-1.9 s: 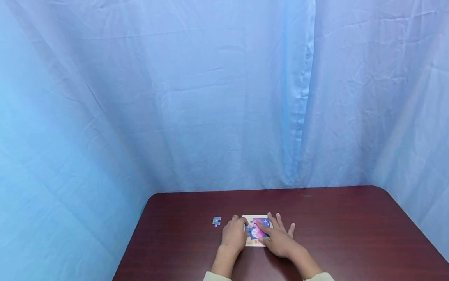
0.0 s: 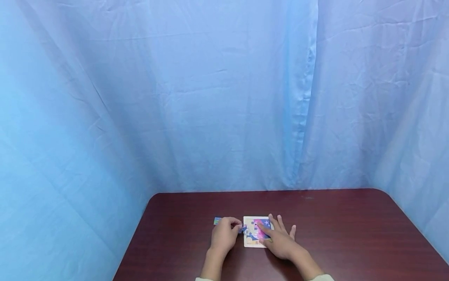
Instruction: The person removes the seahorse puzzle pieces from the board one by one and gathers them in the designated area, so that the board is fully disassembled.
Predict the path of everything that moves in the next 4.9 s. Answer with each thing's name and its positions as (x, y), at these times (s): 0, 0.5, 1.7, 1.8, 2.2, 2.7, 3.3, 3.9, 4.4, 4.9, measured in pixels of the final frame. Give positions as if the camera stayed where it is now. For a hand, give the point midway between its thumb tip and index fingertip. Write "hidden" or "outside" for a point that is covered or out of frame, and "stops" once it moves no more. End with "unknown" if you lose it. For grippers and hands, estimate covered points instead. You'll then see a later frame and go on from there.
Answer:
blue and white edge puzzle piece: (244, 229) (233, 231) (217, 230) stops
left hand: (245, 223) (234, 223) (217, 225) (216, 225) (217, 226) (217, 226) (218, 225) (235, 228) (251, 233) (255, 234)

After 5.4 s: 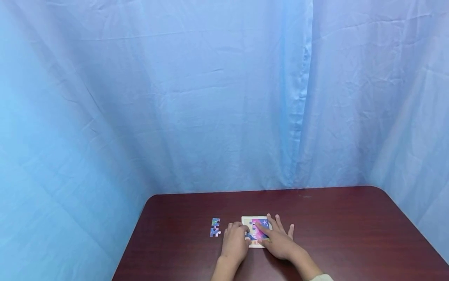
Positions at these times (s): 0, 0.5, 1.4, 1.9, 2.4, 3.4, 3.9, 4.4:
blue and sandy yellow corner puzzle piece: (250, 238) (250, 239) (250, 241) (251, 242) (250, 242) (239, 247) (228, 247) (217, 243)
left hand: (253, 234) (253, 235) (253, 235) (253, 237) (253, 238) (242, 239) (231, 238) (219, 235)

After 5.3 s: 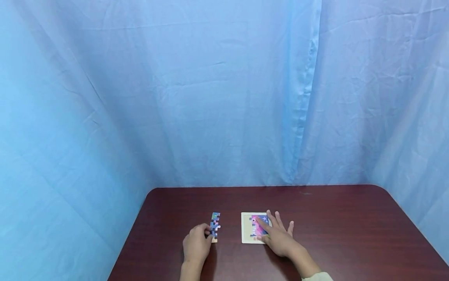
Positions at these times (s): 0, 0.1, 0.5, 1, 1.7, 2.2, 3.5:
left hand: (215, 231) (216, 231) (215, 231) (214, 232) (232, 233) (245, 238) (257, 237)

